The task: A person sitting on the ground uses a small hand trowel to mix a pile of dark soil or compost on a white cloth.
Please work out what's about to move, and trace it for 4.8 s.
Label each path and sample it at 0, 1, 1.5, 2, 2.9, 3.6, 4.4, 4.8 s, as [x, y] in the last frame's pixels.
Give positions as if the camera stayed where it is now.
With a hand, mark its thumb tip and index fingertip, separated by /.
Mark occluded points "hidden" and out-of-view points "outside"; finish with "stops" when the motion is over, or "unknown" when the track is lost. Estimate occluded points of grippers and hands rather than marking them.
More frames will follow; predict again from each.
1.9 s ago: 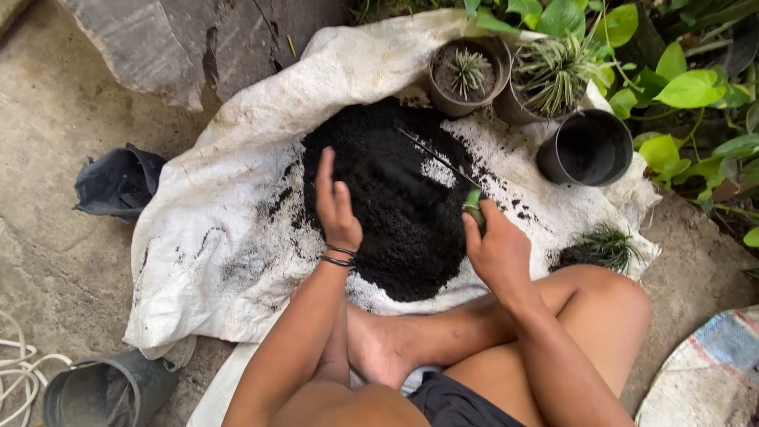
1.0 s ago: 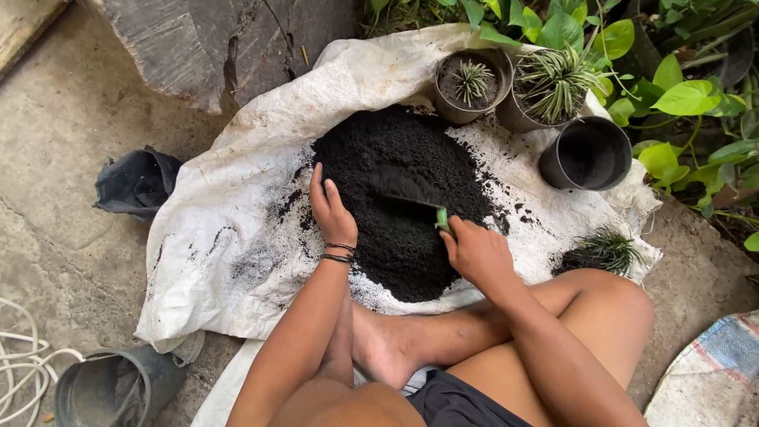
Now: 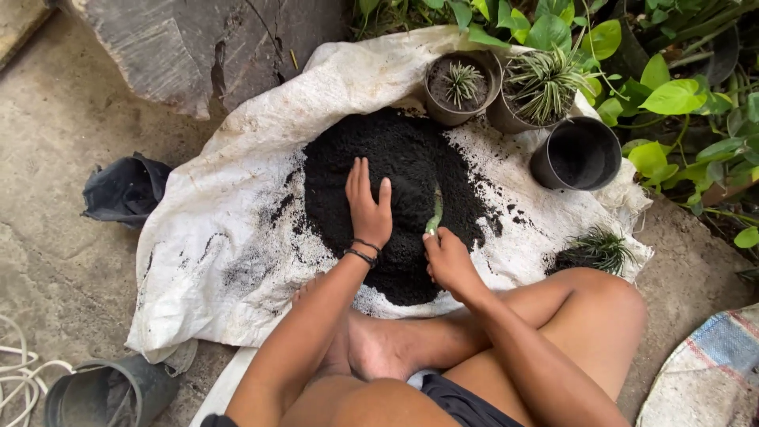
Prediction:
hand trowel with green neck: [436, 206] [403, 210] [428, 174] [437, 205] [458, 195] [470, 181] [432, 206] [482, 205]
left hand: [385, 179]/[364, 157] [314, 183]/[301, 166] [329, 182]/[317, 166] [366, 184]/[348, 166] [347, 185]/[327, 161] [345, 182]/[331, 165] [379, 182]/[369, 162] [354, 174]/[332, 155]
right hand: [430, 235]/[426, 243] [415, 247]/[424, 245] [433, 200]/[439, 200] [435, 237]/[430, 242] [457, 232]/[463, 232] [474, 216]/[482, 211] [430, 233]/[426, 244] [473, 234]/[477, 238]

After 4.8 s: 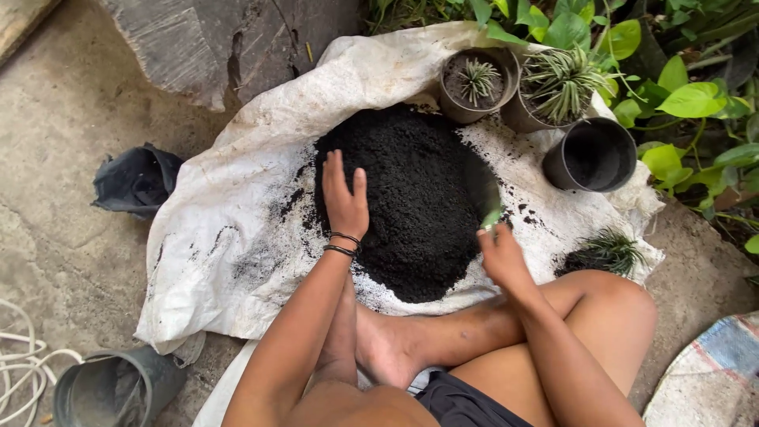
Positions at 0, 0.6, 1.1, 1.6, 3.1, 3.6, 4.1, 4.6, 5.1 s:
hand trowel with green neck: [489, 204] [498, 200] [436, 211] [445, 272] [451, 250] [424, 224] [461, 208] [445, 208] [433, 211]
left hand: [360, 171]/[338, 150] [392, 204]/[377, 155] [358, 186]/[337, 162] [358, 182]/[338, 160] [372, 182]/[353, 160] [405, 176]/[372, 155] [372, 196]/[365, 143] [408, 169]/[390, 149] [399, 171]/[373, 148]
right hand: [479, 234]/[483, 238] [497, 237]/[509, 232] [453, 235]/[464, 237] [469, 296]/[480, 292] [440, 258]/[436, 262] [412, 239]/[415, 239] [450, 237]/[449, 236] [433, 241]/[435, 235] [421, 235]/[414, 239]

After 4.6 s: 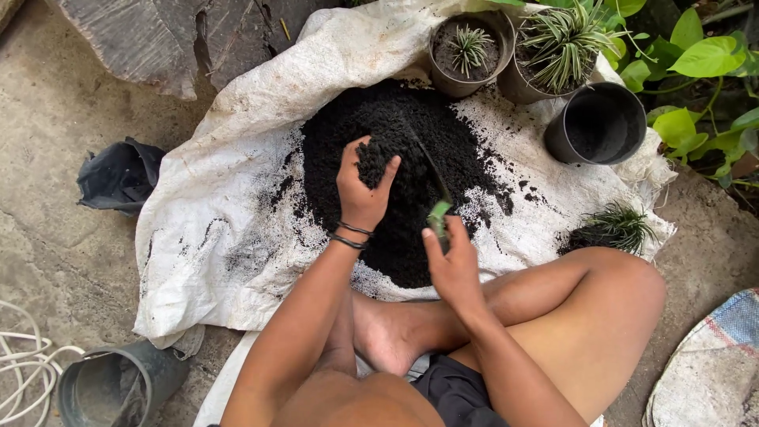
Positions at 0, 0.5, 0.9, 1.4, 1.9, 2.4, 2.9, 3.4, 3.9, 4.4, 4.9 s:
hand trowel with green neck: [441, 197] [430, 199] [466, 183] [454, 167] [445, 170] [432, 190] [483, 167] [430, 187] [422, 213] [500, 166] [469, 174]
left hand: [397, 158]/[378, 137] [391, 160]/[364, 136] [360, 143]/[364, 141] [338, 127]/[337, 113] [363, 141]/[378, 135] [379, 151]/[360, 135] [326, 138]/[336, 150] [376, 148]/[363, 125] [316, 167]/[328, 156] [332, 148]/[317, 130] [327, 146]/[345, 138]
right hand: [429, 232]/[431, 225] [418, 225]/[411, 230] [451, 215]/[456, 211] [459, 197]/[460, 183] [437, 210]/[444, 203] [426, 218]/[430, 217] [469, 203]/[483, 201] [424, 220]/[436, 220] [433, 251]/[443, 247] [491, 206]/[488, 211] [464, 213]/[466, 214]

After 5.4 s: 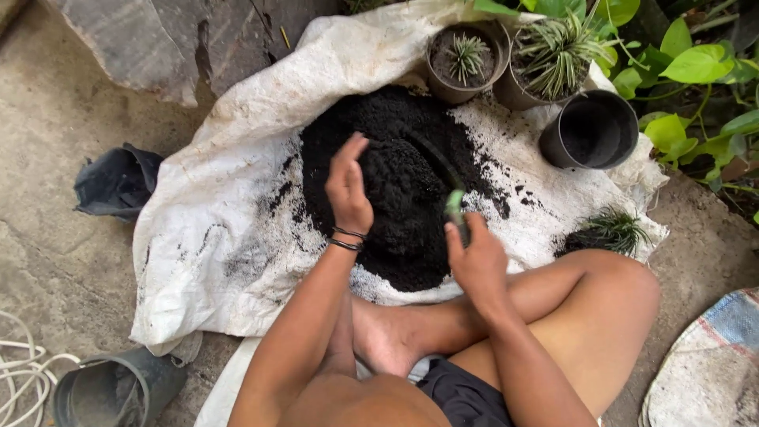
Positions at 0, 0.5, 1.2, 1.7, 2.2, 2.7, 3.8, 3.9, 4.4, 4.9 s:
hand trowel with green neck: [453, 190] [431, 199] [435, 195] [428, 194] [455, 135] [464, 144] [471, 183] [490, 184] [459, 190] [428, 199]
left hand: [354, 160]/[368, 138] [373, 156]/[365, 141] [371, 154]/[368, 134] [364, 160]/[358, 143] [326, 172]/[336, 163] [316, 160]/[310, 146] [348, 173]/[332, 142] [337, 172]/[321, 152] [369, 160]/[369, 128] [371, 160]/[358, 142]
right hand: [449, 229]/[460, 223] [426, 232]/[429, 233] [426, 234]/[433, 230] [424, 232]/[423, 234] [462, 171]/[471, 163] [472, 180]/[477, 170] [470, 225]/[473, 218] [488, 224]/[493, 221] [458, 234]/[468, 219] [422, 232]/[423, 232]

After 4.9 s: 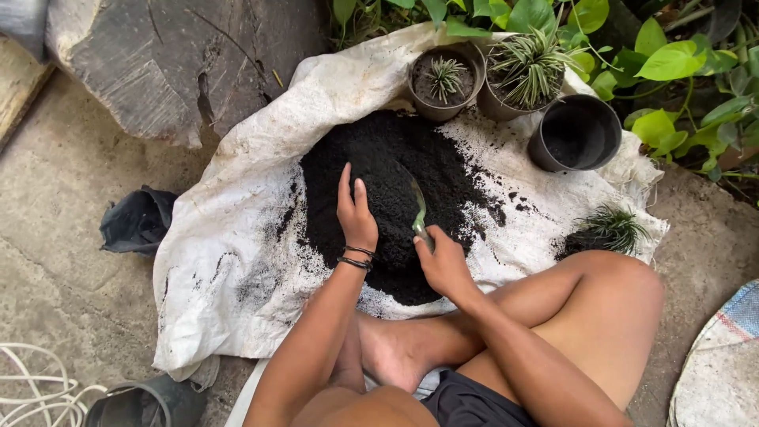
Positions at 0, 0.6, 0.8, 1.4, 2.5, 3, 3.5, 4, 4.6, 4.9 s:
hand trowel with green neck: [420, 209] [419, 183] [462, 186] [434, 193] [465, 190] [434, 189] [454, 173] [435, 195] [451, 187] [450, 189]
left hand: [359, 178]/[347, 163] [346, 183]/[327, 162] [323, 179]/[306, 165] [343, 172]/[341, 143] [380, 199]/[349, 160] [350, 195]/[329, 176] [388, 183]/[387, 187] [381, 180]/[349, 150] [378, 169]/[378, 173] [379, 179]/[376, 186]
right hand: [417, 241]/[419, 241] [427, 220]/[435, 214] [466, 220]/[472, 217] [438, 227]/[447, 220] [470, 231]/[476, 228] [441, 225]/[448, 224] [460, 211]/[460, 216] [447, 231]/[453, 226] [456, 227]/[454, 233] [454, 226]/[454, 232]

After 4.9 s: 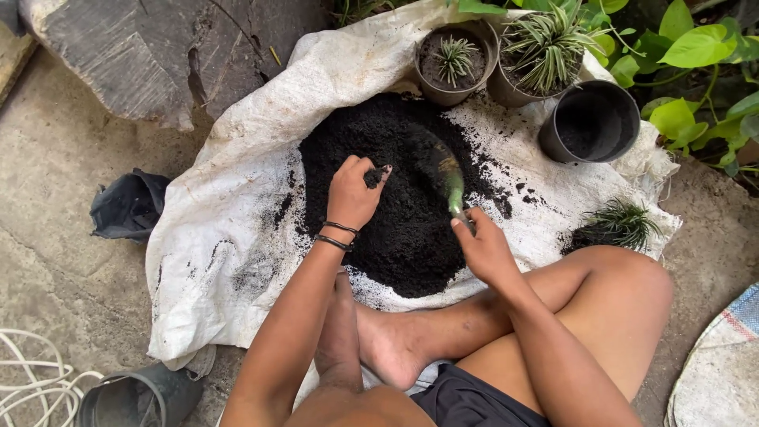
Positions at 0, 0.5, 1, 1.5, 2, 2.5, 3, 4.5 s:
hand trowel with green neck: [453, 185] [457, 188] [462, 184] [431, 207] [466, 180] [427, 202] [460, 177] [451, 182]
left hand: [379, 173]/[376, 180] [374, 173]/[349, 153] [377, 158]/[368, 183] [378, 175]/[359, 157] [361, 190]/[368, 148] [379, 157]/[358, 143] [391, 182]/[390, 151] [388, 161]/[378, 189]
right hand: [456, 224]/[456, 229] [448, 226]/[453, 227] [458, 228]/[470, 217] [422, 246]/[427, 247] [464, 220]/[473, 214] [421, 247]/[428, 239] [456, 220]/[462, 218] [450, 230]/[457, 219]

